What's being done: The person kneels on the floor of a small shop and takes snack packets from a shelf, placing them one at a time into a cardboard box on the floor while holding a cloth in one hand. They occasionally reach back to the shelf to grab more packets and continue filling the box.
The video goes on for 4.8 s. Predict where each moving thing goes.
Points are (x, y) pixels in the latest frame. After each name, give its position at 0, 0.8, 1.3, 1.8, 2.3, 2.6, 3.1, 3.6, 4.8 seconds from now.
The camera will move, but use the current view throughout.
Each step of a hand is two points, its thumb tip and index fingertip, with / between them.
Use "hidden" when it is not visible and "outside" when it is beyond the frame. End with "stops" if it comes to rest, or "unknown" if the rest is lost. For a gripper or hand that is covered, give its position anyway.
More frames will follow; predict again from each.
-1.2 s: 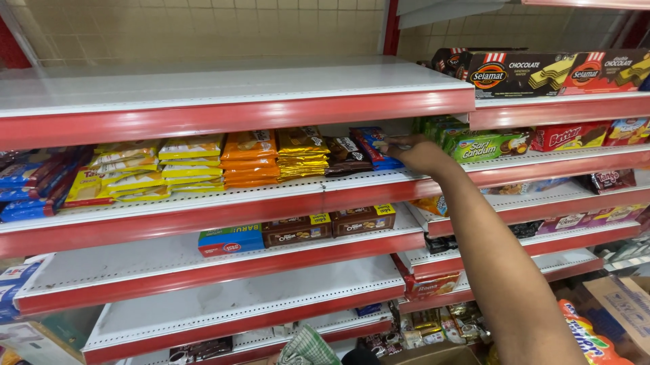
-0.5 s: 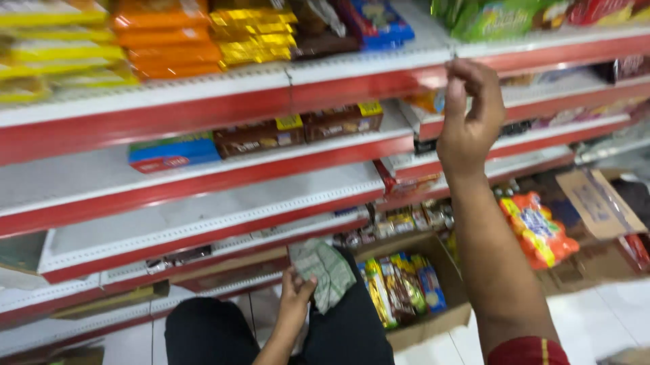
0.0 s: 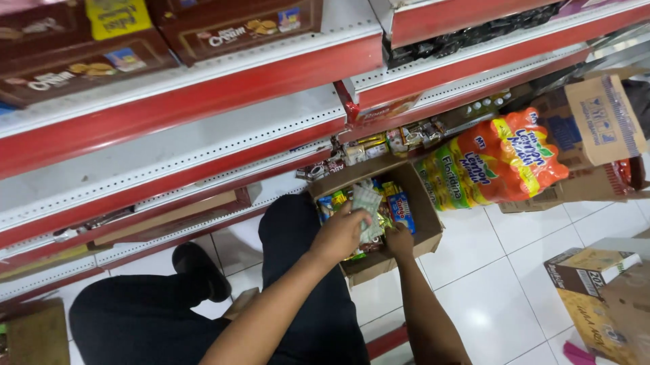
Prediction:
green checked cloth: (367, 206) (354, 208) (301, 190) (227, 266) (229, 251) (225, 255) (214, 257) (194, 296) (220, 312)
blue Tango wafer packet: (400, 210) (390, 208) (363, 207) (199, 290) (172, 278) (201, 287) (203, 285) (203, 264) (209, 263)
left hand: (354, 225)/(364, 222) (354, 229)/(357, 230) (321, 220)/(314, 206) (196, 285)/(207, 272) (177, 276)/(180, 260) (207, 284)/(208, 259) (190, 271)/(198, 255) (172, 265)/(207, 255) (202, 271)/(195, 251)
right hand: (388, 225)/(393, 222) (389, 223)/(394, 226) (364, 227)/(374, 216) (230, 246)/(233, 235) (233, 262)/(233, 243) (229, 268)/(229, 240) (222, 279)/(222, 255) (226, 295)/(196, 295) (239, 310)/(224, 303)

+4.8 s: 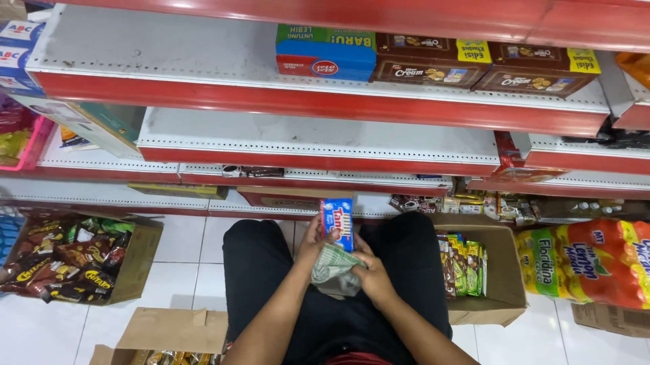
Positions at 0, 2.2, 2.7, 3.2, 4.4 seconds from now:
green checked cloth: (334, 268) hidden hidden (348, 225) (454, 220)
blue Tango wafer packet: (337, 225) outside outside outside hidden
right hand: (349, 273)/(340, 262) outside outside outside (419, 262)/(419, 265)

